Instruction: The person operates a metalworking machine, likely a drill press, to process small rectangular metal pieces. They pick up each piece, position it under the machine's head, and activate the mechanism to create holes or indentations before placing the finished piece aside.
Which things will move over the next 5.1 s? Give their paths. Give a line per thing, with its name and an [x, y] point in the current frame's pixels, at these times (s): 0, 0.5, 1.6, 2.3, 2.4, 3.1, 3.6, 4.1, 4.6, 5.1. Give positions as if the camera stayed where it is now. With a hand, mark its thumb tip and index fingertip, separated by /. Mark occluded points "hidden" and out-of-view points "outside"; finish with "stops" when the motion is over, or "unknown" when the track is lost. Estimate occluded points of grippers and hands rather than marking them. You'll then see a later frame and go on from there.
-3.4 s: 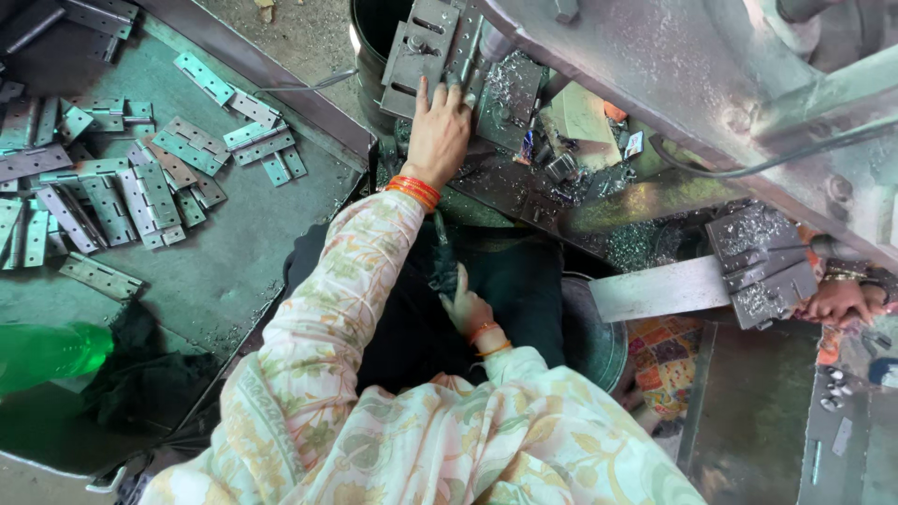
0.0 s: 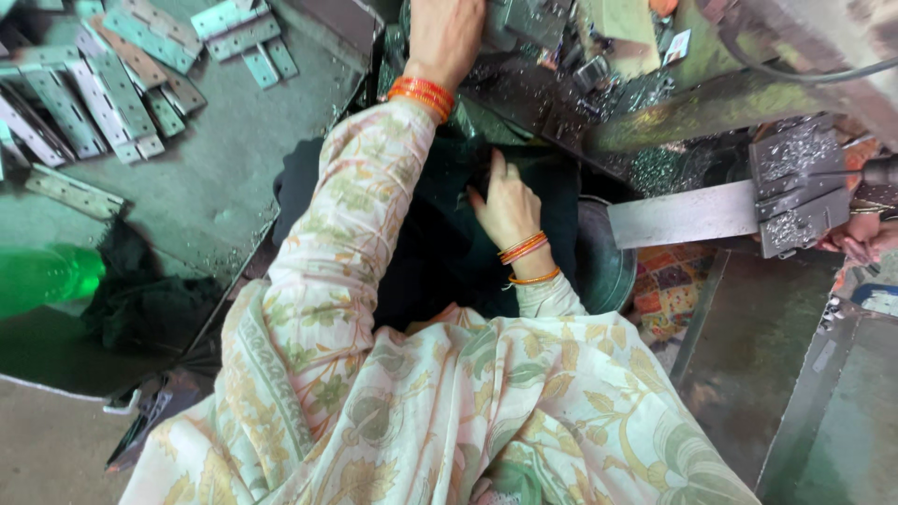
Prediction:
metal lever with black grip: [477, 157] [466, 167] [460, 181] [456, 191] [454, 197] [456, 185] [476, 171] [489, 166] [506, 141] [506, 141]
steel butt hinge: hidden outside outside outside outside outside [469, 21] [487, 14] [516, 27] outside
right hand: [469, 190]/[497, 147] [459, 197]/[486, 185] [451, 208]/[477, 193] [449, 214]/[471, 200] [446, 214]/[469, 198] [444, 207]/[469, 190] [450, 199]/[473, 187] [465, 180]/[486, 170] [540, 57]/[555, 34] [464, 136]/[476, 102]

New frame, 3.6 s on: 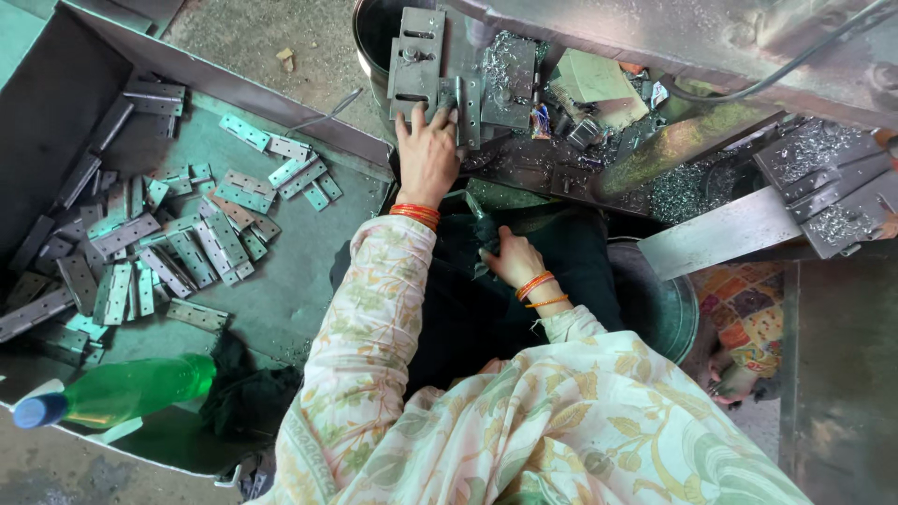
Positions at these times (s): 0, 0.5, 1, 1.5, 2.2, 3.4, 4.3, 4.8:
metal lever with black grip: [484, 227] [490, 222] [467, 206] [467, 206] [467, 238] [455, 236] [454, 234] [447, 238]
steel butt hinge: [459, 112] [471, 104] [496, 106] [459, 94] [458, 85] [449, 72] [450, 75] [446, 65]
left hand: [460, 154]/[451, 115] [457, 127]/[452, 107] [454, 118]/[448, 89] [452, 127]/[444, 105] [447, 122]/[445, 101] [455, 119]/[449, 114] [453, 120]/[447, 114] [447, 116]/[442, 98]
right hand: [482, 254]/[502, 239] [490, 235]/[509, 222] [523, 122]/[530, 101] [477, 200]/[479, 170] [472, 261]/[489, 229] [469, 258]/[483, 225] [475, 254]/[490, 216] [470, 257]/[485, 222]

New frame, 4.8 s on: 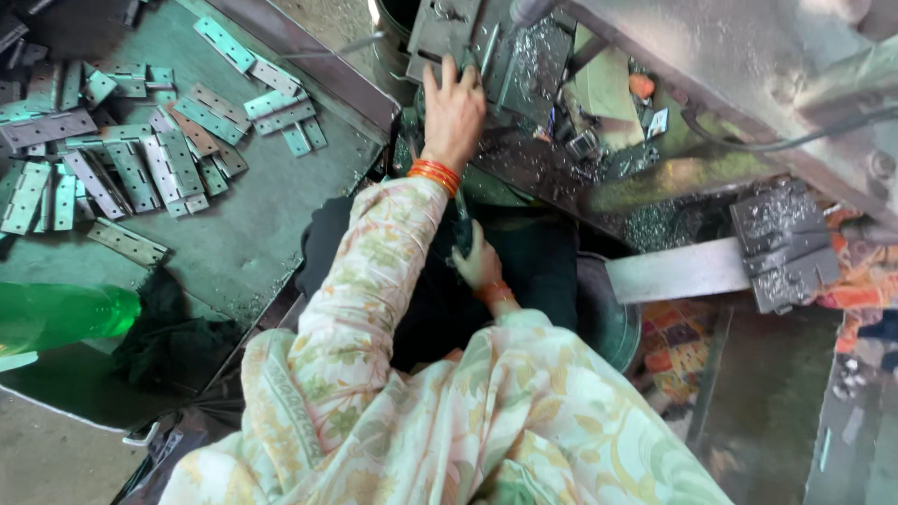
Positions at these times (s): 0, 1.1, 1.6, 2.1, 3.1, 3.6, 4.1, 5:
metal lever with black grip: [462, 229] [456, 252] [467, 243] [462, 245] [468, 251] [458, 263] [439, 257] [420, 252]
steel butt hinge: [490, 53] [504, 41] [509, 32] [501, 25] [507, 28] [515, 11] [352, 69] hidden
left hand: [477, 106]/[475, 86] [486, 86]/[486, 69] [490, 73]/[488, 55] [487, 71]/[485, 43] [498, 60]/[493, 43] [501, 62]/[498, 36] [357, 104]/[348, 78] [159, 197]/[147, 178]
right hand: [456, 251]/[479, 220] [457, 264]/[479, 235] [469, 253]/[490, 222] [475, 251]/[496, 218] [477, 254]/[498, 218] [467, 251]/[488, 217] [475, 243]/[495, 209] [474, 248]/[496, 211]

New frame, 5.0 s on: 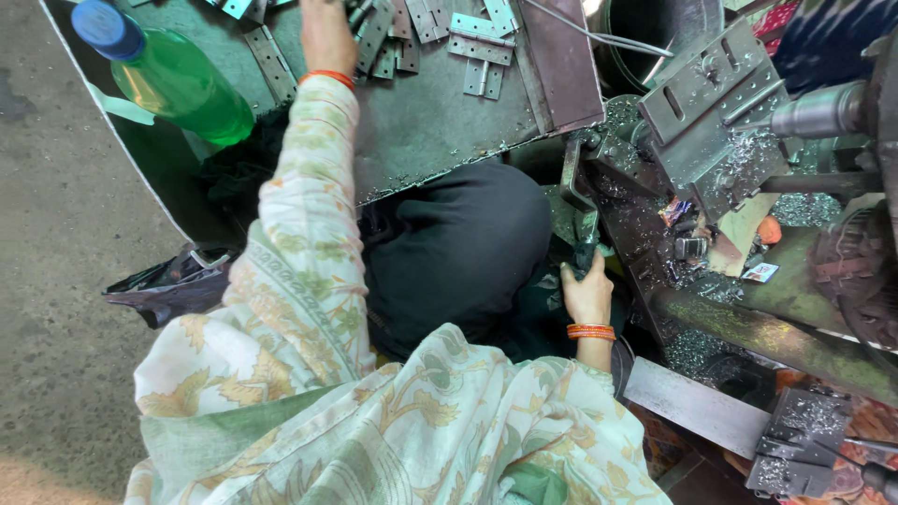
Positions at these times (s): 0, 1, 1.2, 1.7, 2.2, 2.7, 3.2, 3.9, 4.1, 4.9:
metal lever with black grip: [585, 241] [579, 245] [575, 243] [581, 246] [551, 253] [557, 252] [562, 253] [560, 255] [547, 262] [567, 247]
steel butt hinge: hidden [486, 81] [597, 115] [704, 136] [715, 120] [725, 116] [731, 110] [727, 116] [737, 121] [672, 155]
small bunch of steel hinges: [368, 31] [485, 127] stops
left hand: [333, 19]/outside [462, 81]/[480, 57] [567, 105]/[593, 81] [655, 169]/[660, 150] [660, 164]/[652, 153] [665, 150]/[682, 133] [674, 142]/[684, 129] [671, 146]/[692, 126] [679, 144]/[700, 123] [633, 185]/[627, 173]
right hand: [564, 262]/[601, 245] [555, 258]/[589, 244] [552, 255]/[586, 240] [554, 257]/[589, 240] [529, 259]/[565, 246] [531, 268]/[565, 254] [536, 271]/[569, 257] [536, 273]/[565, 261] [523, 269]/[558, 258] [543, 258]/[573, 245]

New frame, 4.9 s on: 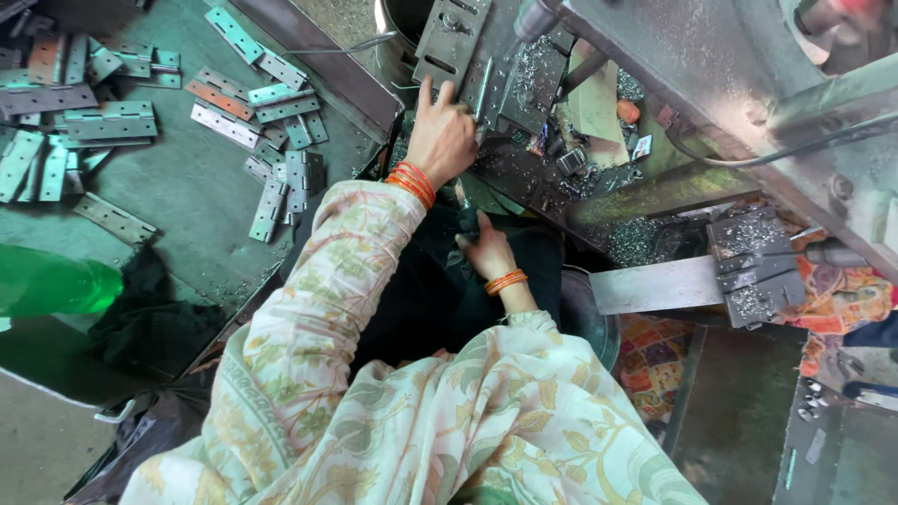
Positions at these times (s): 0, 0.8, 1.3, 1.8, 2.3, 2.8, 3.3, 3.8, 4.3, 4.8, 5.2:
metal lever with black grip: [467, 217] [473, 216] [473, 216] [468, 217] [476, 218] [470, 234] [461, 236] [466, 234] [475, 220] stops
steel butt hinge: [484, 93] [509, 110] [490, 80] [488, 51] [496, 45] [496, 51] [509, 36] [516, 19] [452, 56] [289, 183] [289, 183]
steel butt hinge: [268, 209] [268, 209] [268, 209] [268, 209] [268, 209] [268, 209] [268, 209] [268, 209] [268, 209] [278, 195] [277, 188]
left hand: [472, 137]/[462, 129] [479, 93]/[478, 76] [476, 99]/[472, 81] [481, 92]/[482, 74] [482, 90]/[483, 69] [482, 77]/[482, 59] [482, 86]/[490, 59] [496, 67]/[497, 44] [445, 89]/[441, 61] [279, 223]/[273, 203] [271, 217]/[257, 187]
right hand: [456, 238]/[479, 210] [529, 148]/[539, 133] [494, 142]/[497, 111] [459, 240]/[482, 207] [465, 244]/[487, 214] [457, 248]/[480, 216] [449, 255]/[472, 227] [458, 250]/[481, 220] [465, 241]/[486, 211] [461, 235]/[479, 209] [463, 233]/[484, 207]

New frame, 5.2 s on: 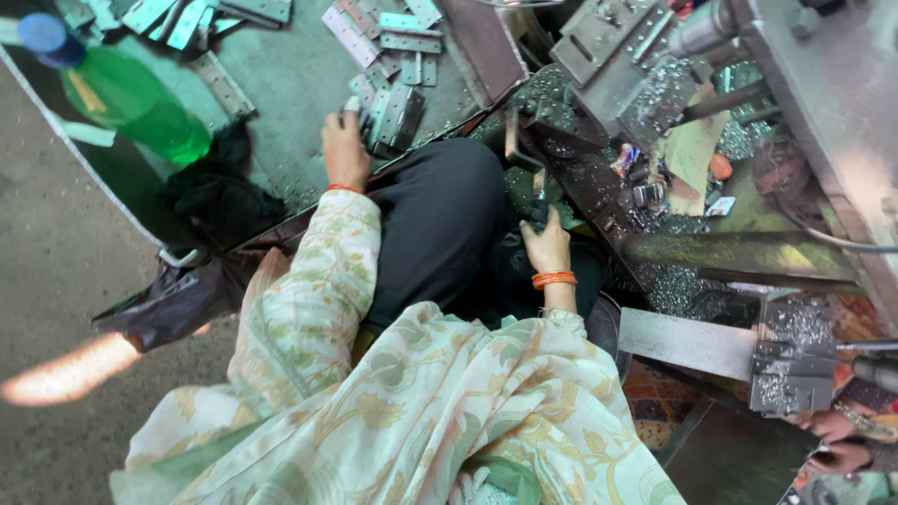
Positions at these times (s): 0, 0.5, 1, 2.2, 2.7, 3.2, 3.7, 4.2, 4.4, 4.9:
metal lever with black grip: [537, 206] [532, 200] [531, 200] [518, 213] [527, 212] [537, 212] [514, 210] [533, 202] [539, 198] [554, 196]
steel butt hinge: [368, 112] [557, 61] [631, 50] [657, 26] [648, 28] [664, 29] [654, 28] [632, 61] [625, 78] [632, 79]
left hand: [350, 138]/[349, 104] [532, 86]/[538, 53] [603, 100]/[611, 73] [613, 64]/[628, 38] [615, 60]/[619, 48] [615, 66]/[632, 41] [621, 58]/[624, 46] [589, 102]/[581, 90] [584, 111]/[587, 96] [601, 91]/[612, 71]
right hand: [524, 220]/[552, 203] [516, 215]/[546, 198] [510, 216]/[544, 195] [504, 221]/[536, 202] [510, 229]/[540, 208] [517, 227]/[549, 206] [497, 225]/[527, 207] [513, 219]/[544, 200] [518, 218]/[546, 198] [552, 195]/[572, 183]

